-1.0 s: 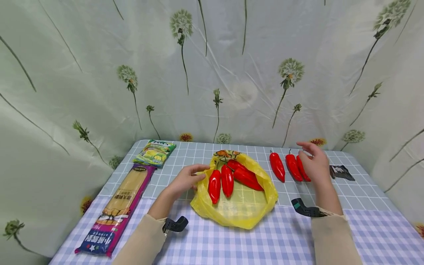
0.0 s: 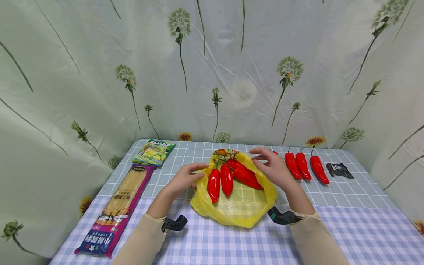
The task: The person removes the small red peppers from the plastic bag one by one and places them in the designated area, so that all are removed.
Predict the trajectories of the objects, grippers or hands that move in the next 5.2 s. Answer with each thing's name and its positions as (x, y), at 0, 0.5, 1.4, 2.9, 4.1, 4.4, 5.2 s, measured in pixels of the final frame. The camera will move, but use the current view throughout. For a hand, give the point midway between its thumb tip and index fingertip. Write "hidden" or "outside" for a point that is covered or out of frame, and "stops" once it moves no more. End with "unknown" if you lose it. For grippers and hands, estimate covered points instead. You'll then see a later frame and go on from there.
red pepper: (246, 177) (246, 177) (244, 177) (246, 181) (271, 172) (272, 173) (285, 182)
right hand: (250, 158) (241, 167) (237, 175) (234, 175) (258, 160) (265, 160) (276, 169)

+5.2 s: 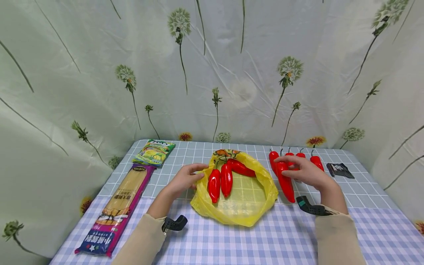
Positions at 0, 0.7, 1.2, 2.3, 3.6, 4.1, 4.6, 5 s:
red pepper: (286, 182) (288, 191) (289, 194) stops
right hand: (276, 169) (277, 178) (279, 181) (283, 178) (267, 153) (248, 157) (234, 167) (228, 173)

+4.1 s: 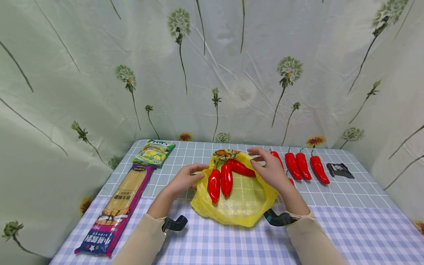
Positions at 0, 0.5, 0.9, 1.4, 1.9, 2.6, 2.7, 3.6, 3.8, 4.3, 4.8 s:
red pepper: (227, 180) (227, 180) (227, 180) (227, 181) (229, 186) (231, 189) (231, 189) (235, 187) (238, 183) (258, 173) (271, 171)
right hand: (248, 157) (234, 168) (227, 173) (222, 178) (223, 182) (224, 181) (224, 181) (227, 178) (230, 174) (253, 163) (268, 159)

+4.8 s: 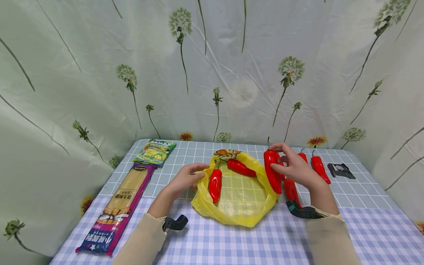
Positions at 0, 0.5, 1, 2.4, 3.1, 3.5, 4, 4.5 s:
red pepper: (272, 171) (281, 172) (290, 179) (305, 197) stops
right hand: (269, 159) (277, 160) (284, 165) (298, 183) (301, 181) (295, 170) (286, 161) (274, 154)

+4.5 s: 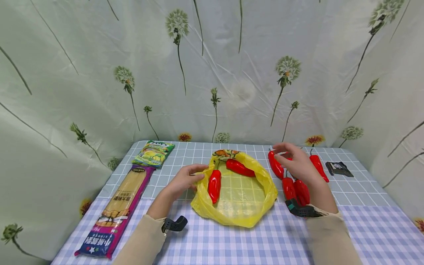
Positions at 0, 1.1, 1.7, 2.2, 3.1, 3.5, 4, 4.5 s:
red pepper: (214, 186) (214, 186) (214, 186) (214, 186) (215, 187) (218, 185) (229, 177) (244, 170)
right hand: (272, 153) (235, 166) (222, 173) (216, 178) (214, 182) (215, 179) (225, 169) (239, 159)

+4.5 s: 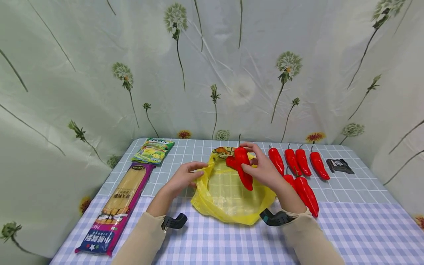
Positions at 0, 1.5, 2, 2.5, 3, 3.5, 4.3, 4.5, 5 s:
red pepper: (244, 168) (289, 161) (299, 168) (307, 171) (314, 177) (317, 181) (318, 190) stops
right hand: (239, 157) (282, 151) (291, 155) (298, 159) (305, 166) (308, 171) (308, 176) (308, 176) (308, 168)

